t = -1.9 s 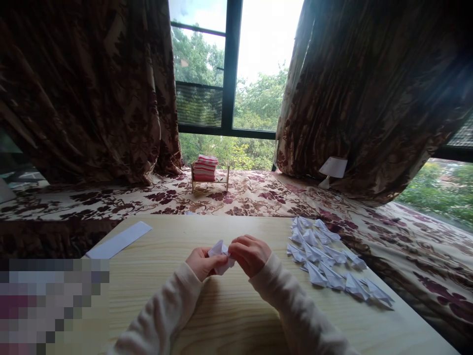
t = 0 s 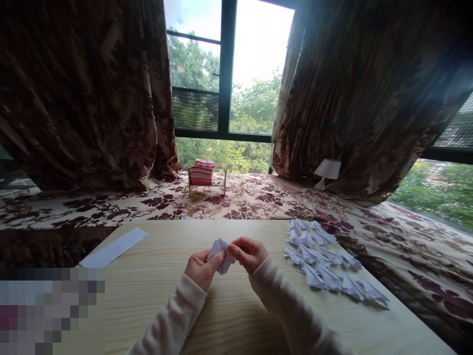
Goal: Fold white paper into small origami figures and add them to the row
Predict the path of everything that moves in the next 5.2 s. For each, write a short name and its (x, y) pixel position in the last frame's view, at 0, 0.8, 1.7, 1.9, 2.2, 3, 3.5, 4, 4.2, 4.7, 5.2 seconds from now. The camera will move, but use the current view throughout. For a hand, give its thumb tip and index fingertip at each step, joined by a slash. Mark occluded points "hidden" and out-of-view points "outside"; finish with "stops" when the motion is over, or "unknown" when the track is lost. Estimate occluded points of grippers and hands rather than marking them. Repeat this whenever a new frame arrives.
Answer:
small folded white origami paper: (221, 255) (218, 252) (222, 256) (223, 258) (225, 259) (228, 264) (226, 262) (220, 258) stops
right hand: (228, 247)/(229, 253) (227, 253)/(228, 249) (228, 249)/(230, 252) (229, 249)/(231, 252) (229, 251)/(230, 250) (228, 250)/(228, 257) (230, 245)/(229, 257) (229, 252)/(228, 247) (228, 255)/(229, 256) stops

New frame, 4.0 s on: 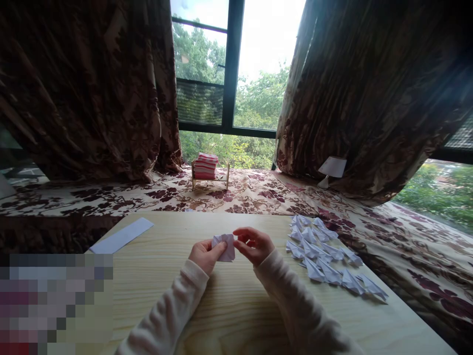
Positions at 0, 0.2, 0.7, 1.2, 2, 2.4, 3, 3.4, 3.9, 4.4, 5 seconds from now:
right hand: (233, 242)/(232, 238) (232, 245)/(232, 246) (234, 247)/(229, 247) (232, 247)/(230, 251) (232, 241)/(231, 246) (228, 245)/(231, 248) (229, 245)/(234, 251) (228, 240)/(229, 249) (233, 248)/(224, 238) (233, 247)/(224, 239) (233, 245)/(229, 246)

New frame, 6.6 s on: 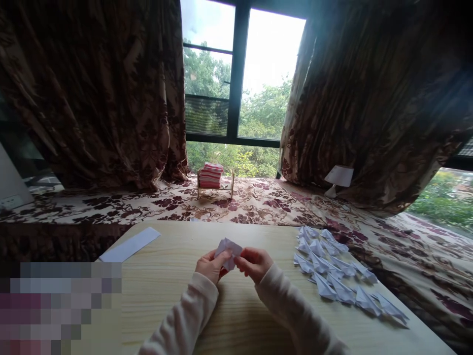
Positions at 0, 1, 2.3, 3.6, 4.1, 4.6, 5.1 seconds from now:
small folded white origami paper: (228, 252) (232, 259) (238, 265) (239, 262) (229, 255) stops
left hand: (231, 250)/(230, 250) (234, 254)/(231, 254) (241, 258)/(242, 259) (242, 255)/(242, 257) (231, 248)/(230, 249) stops
right hand: (234, 256)/(238, 266) (240, 251)/(237, 257) (241, 252)/(239, 254) (243, 247)/(241, 255) (246, 264)/(234, 251) (243, 259)/(233, 255) (241, 256)/(239, 258)

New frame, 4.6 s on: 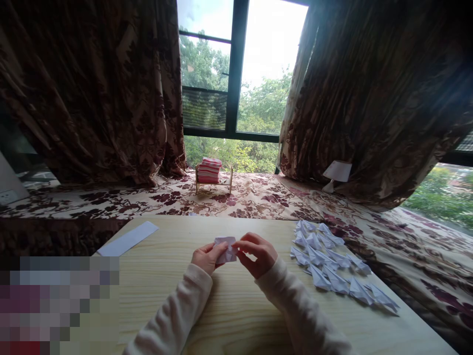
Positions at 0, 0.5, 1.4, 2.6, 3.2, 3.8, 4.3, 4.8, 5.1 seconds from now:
small folded white origami paper: (225, 249) (227, 251) (229, 253) (230, 255) (227, 255) (227, 252) (229, 252) (235, 257) (237, 259)
left hand: (228, 242)/(227, 243) (230, 243)/(230, 244) (239, 249)/(237, 247) (239, 255)/(238, 256) (236, 256)/(232, 257) (234, 246)/(233, 249) (234, 245)/(235, 251) (238, 248)/(241, 257) (243, 253)/(245, 257)
right hand: (240, 251)/(230, 248) (238, 248)/(236, 251) (236, 245)/(238, 246) (239, 249)/(238, 249) (240, 253)/(237, 258) (240, 246)/(235, 247) (237, 242)/(237, 249) (239, 243)/(242, 252) (237, 246)/(242, 256)

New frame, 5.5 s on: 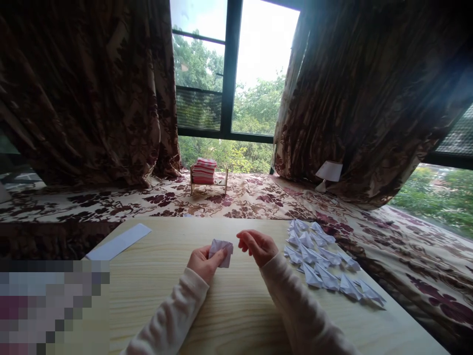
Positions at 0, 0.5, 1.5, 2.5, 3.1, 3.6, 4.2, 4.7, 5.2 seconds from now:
small folded white origami paper: (221, 253) (221, 255) (218, 252) (218, 244) (217, 253) (216, 253) (217, 251) (223, 254) (218, 253)
left hand: (231, 249)/(230, 250) (230, 253)/(228, 257) (221, 244)/(222, 250) (222, 239)/(224, 243) (225, 244)/(225, 248) (223, 245)/(222, 249) (226, 246)/(224, 248) (229, 248)/(229, 252) (223, 245)/(223, 251)
right hand: (240, 236)/(235, 243) (232, 251)/(231, 253) (229, 252)/(225, 258) (227, 243)/(229, 251) (229, 253)/(222, 243) (228, 251)/(221, 250) (230, 251)/(225, 252) (233, 247)/(232, 251) (232, 251)/(227, 254)

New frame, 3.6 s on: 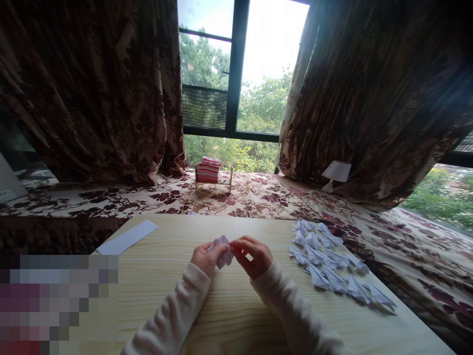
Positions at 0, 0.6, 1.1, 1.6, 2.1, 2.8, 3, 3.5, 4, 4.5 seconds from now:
right hand: (234, 250)/(227, 248) (236, 249)/(231, 251) (239, 246)/(238, 249) (238, 249)/(233, 252) (236, 250)/(231, 252) (236, 247)/(235, 250) (237, 248)/(234, 251) (235, 251)/(231, 255) (237, 249)/(233, 253) (238, 247)/(236, 252)

